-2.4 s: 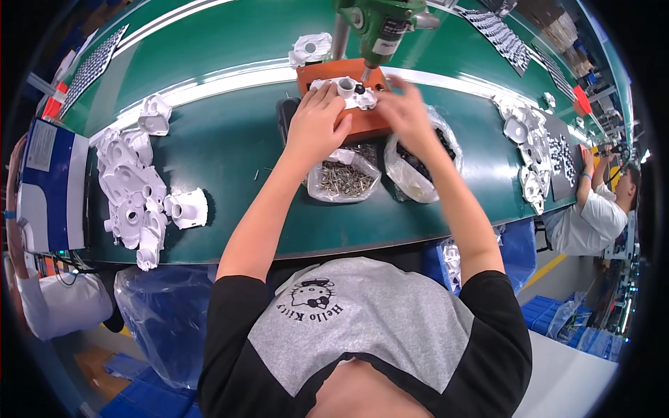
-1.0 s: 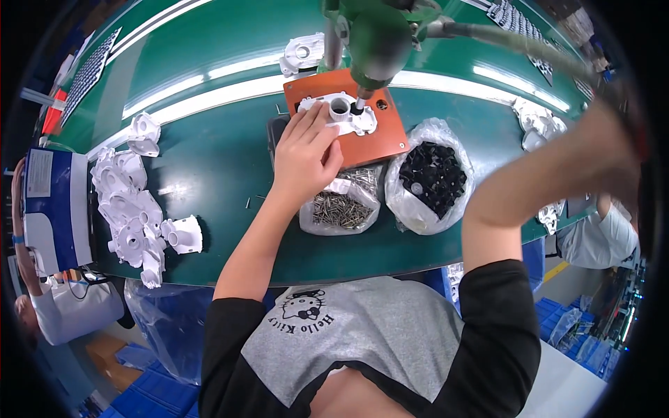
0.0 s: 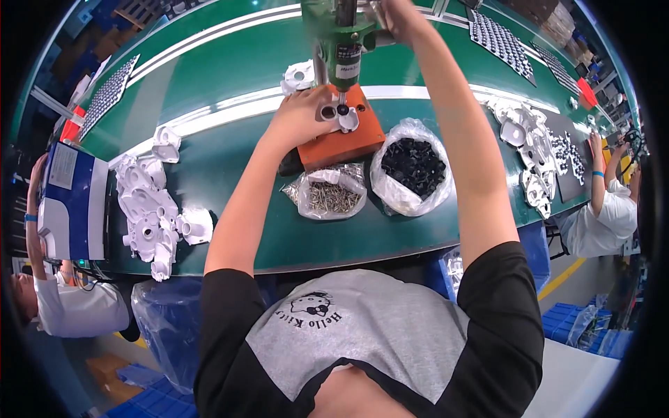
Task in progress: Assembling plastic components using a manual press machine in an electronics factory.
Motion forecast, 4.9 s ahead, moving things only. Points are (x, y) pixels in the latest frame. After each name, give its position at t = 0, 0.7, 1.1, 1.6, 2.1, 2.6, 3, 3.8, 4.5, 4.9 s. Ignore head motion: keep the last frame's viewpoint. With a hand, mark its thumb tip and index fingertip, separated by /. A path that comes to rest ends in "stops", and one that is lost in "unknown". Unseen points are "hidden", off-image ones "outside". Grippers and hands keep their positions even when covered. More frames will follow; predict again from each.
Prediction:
metal press lever with red knob: (383, 17) (375, 2) stops
white plastic housing assembly: (338, 114) (338, 63) (394, 26) stops
white plastic housing with spout: (166, 142) (166, 142) (166, 142) (160, 151) (217, 127) (353, 190) (366, 193) (371, 200) (377, 205) (376, 128)
white plastic cover plate: hidden (537, 187) (537, 187) (530, 186) (471, 155) (394, 209) (392, 200) (390, 194) (394, 218) hidden
left hand: (331, 120)/(321, 91) (268, 73)/(254, 66) (226, 89)/(209, 77) (180, 130)/(175, 118) (231, 109)/(230, 90) (347, 185)/(343, 148) (361, 207)/(352, 183) (373, 216)/(366, 207) (350, 222)/(359, 208) (322, 137)/(323, 131)
right hand: outside (446, 194)/(443, 193) (469, 192)/(475, 185) (521, 191)/(529, 194) (462, 173)/(477, 144) (374, 203)/(374, 172) (377, 221)/(382, 165) (387, 185)/(369, 186) (389, 189)/(367, 211) (409, 156)/(416, 152)

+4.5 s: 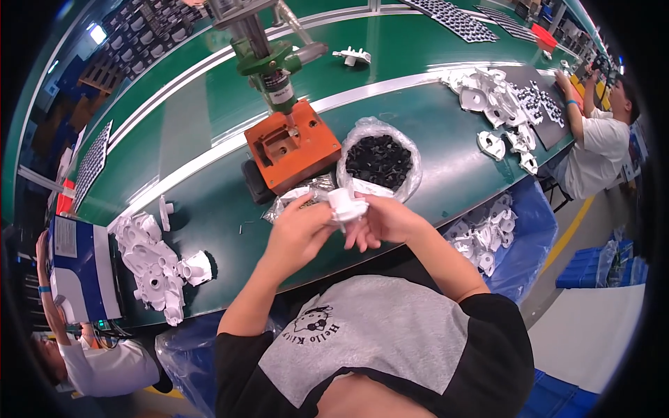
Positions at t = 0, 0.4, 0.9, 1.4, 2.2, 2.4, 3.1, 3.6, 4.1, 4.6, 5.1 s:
white plastic housing with spout: (343, 205) (290, 140) (288, 134) (288, 136) (279, 140) stops
small black plastic cap: hidden hidden hidden (383, 146) (298, 125) (297, 130) stops
small metal pin: hidden hidden hidden hidden hidden hidden hidden hidden (302, 204) (303, 124) (302, 124)
left hand: (328, 228)/(331, 212) (288, 156)/(286, 151) (290, 149)/(287, 142) (290, 153)/(290, 142) (301, 159)/(293, 142) (312, 172)/(294, 143) (310, 174)/(295, 143) (297, 161)/(290, 142) unknown
right hand: (358, 189)/(344, 215) (378, 154)/(383, 148) (379, 155)/(382, 149) (383, 148)/(384, 146) (306, 125)/(304, 119) (305, 131)/(303, 124) (305, 138)/(302, 131) (308, 204)/(309, 196) (307, 203)/(307, 198) (306, 126)/(309, 121) (300, 125)/(302, 123)

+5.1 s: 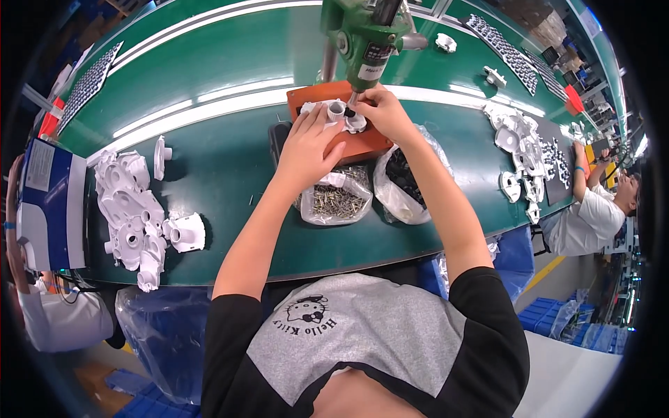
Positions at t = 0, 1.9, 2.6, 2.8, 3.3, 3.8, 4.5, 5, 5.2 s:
metal press lever with red knob: (410, 21) (434, 6) (421, 4) stops
white plastic housing with spout: (336, 114) (356, 114) (315, 70) stops
white plastic housing with spout: (161, 157) (161, 157) (161, 157) (164, 152) (173, 141) (397, 196) (387, 192) (387, 186) (393, 184)
white plastic cover plate: (509, 186) (509, 186) (506, 185) (494, 185) (474, 180) (424, 198) (407, 196) (405, 191) (408, 188)
left hand: (339, 143)/(339, 122) (326, 122)/(318, 96) (223, 78)/(198, 64) (170, 123)/(150, 117) (174, 142)/(177, 127) (354, 158)/(363, 120) (347, 174)/(345, 154) (372, 201)/(371, 184) (372, 204)/(374, 191)
right hand: (351, 105)/(351, 103) outside (481, 192)/(500, 184) (480, 191)/(500, 179) (470, 190)/(483, 176) (418, 189)/(387, 153) (398, 192)/(379, 164) (381, 199)/(392, 154) (380, 202)/(398, 154)

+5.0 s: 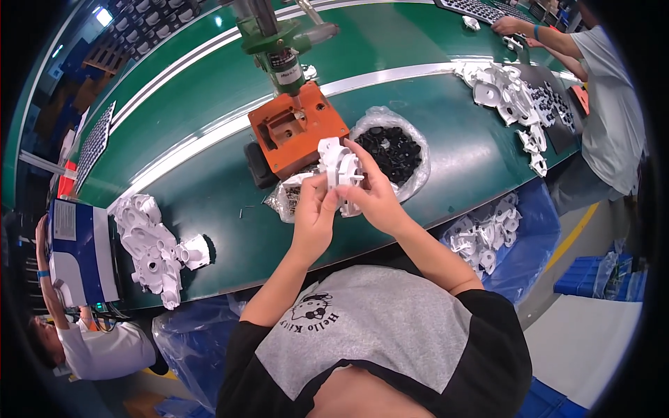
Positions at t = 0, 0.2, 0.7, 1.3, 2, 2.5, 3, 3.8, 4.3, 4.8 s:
white plastic housing with spout: (334, 172) (340, 169) (343, 172) (297, 129) (294, 120) (289, 121) stops
small black plastic cap: hidden hidden hidden hidden (392, 144) (315, 113) (311, 110) (295, 116) stops
small metal pin: hidden hidden hidden hidden hidden hidden hidden hidden (306, 188) (311, 105)
left hand: (332, 190)/(331, 174) (334, 193)/(336, 181) (332, 197)/(333, 186) (282, 153)/(280, 141) (290, 137)/(291, 127) (319, 154)/(297, 134) (317, 153)/(296, 135) (301, 142)/(293, 130) stops
right hand: (342, 186)/(347, 142) (342, 189)/(352, 140) (337, 193)/(351, 142) (380, 153)/(383, 128) (390, 145)/(390, 142) (320, 108)/(322, 106) (312, 105)/(316, 105) (318, 208)/(316, 203) (311, 182)/(312, 179) (312, 103)/(315, 103)

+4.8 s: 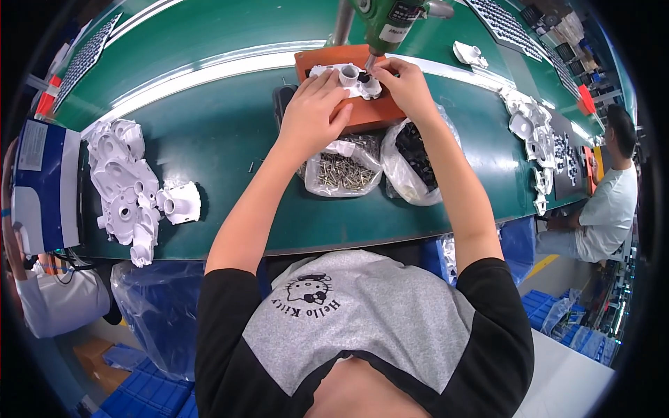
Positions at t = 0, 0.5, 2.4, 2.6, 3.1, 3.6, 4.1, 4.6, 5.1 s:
metal press lever with red knob: (440, 7) (440, 7) (482, 67) (477, 71) (447, 4) stops
white plastic housing with spout: (348, 80) (350, 76) (345, 67) (377, 66) (355, 75) (318, 9) stops
white plastic housing with spout: (181, 202) (181, 202) (181, 202) (181, 202) (184, 200) (188, 198) (192, 196) (308, 179) (391, 197)
white plastic cover plate: hidden hidden hidden hidden (560, 196) (548, 187) (517, 169) (485, 164) (437, 225)
left hand: (347, 105)/(344, 92) (347, 106)/(345, 93) (362, 127)/(349, 90) (365, 119)/(345, 79) (314, 78)/(307, 58) (226, 65)/(212, 49) (197, 184)/(184, 171) (261, 135)/(281, 126) (399, 233)/(399, 196)
right hand: (373, 68)/(372, 69) (364, 68)/(370, 66) (557, 164)/(547, 170) (537, 182)/(517, 187) outside (510, 168)/(529, 167) (502, 165)/(515, 166) (472, 168)/(487, 140) (397, 184)/(377, 165)

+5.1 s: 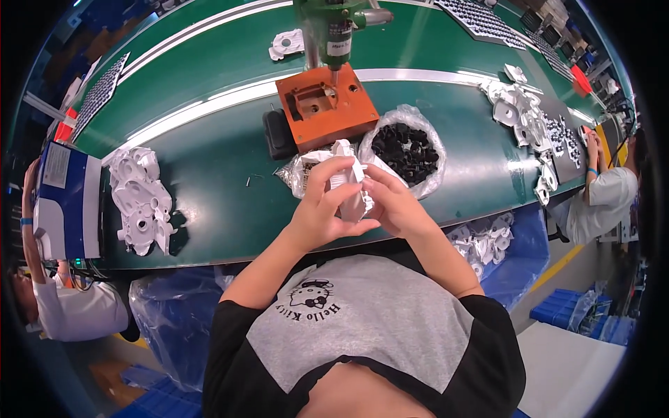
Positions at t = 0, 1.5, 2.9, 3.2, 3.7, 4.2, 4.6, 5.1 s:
white plastic housing with spout: (345, 183) (323, 94) (309, 97) stops
small black plastic cap: hidden (400, 117) (332, 92) stops
small metal pin: hidden hidden hidden hidden (316, 155) (341, 86) stops
left hand: (375, 225)/(359, 185) (319, 117)/(317, 106) (325, 120)/(324, 106) stops
right hand: (363, 177)/(346, 165) (404, 115)/(403, 111) (309, 185)/(311, 179) (309, 187)/(309, 182) (321, 156)/(319, 151) (341, 83)/(343, 82) stops

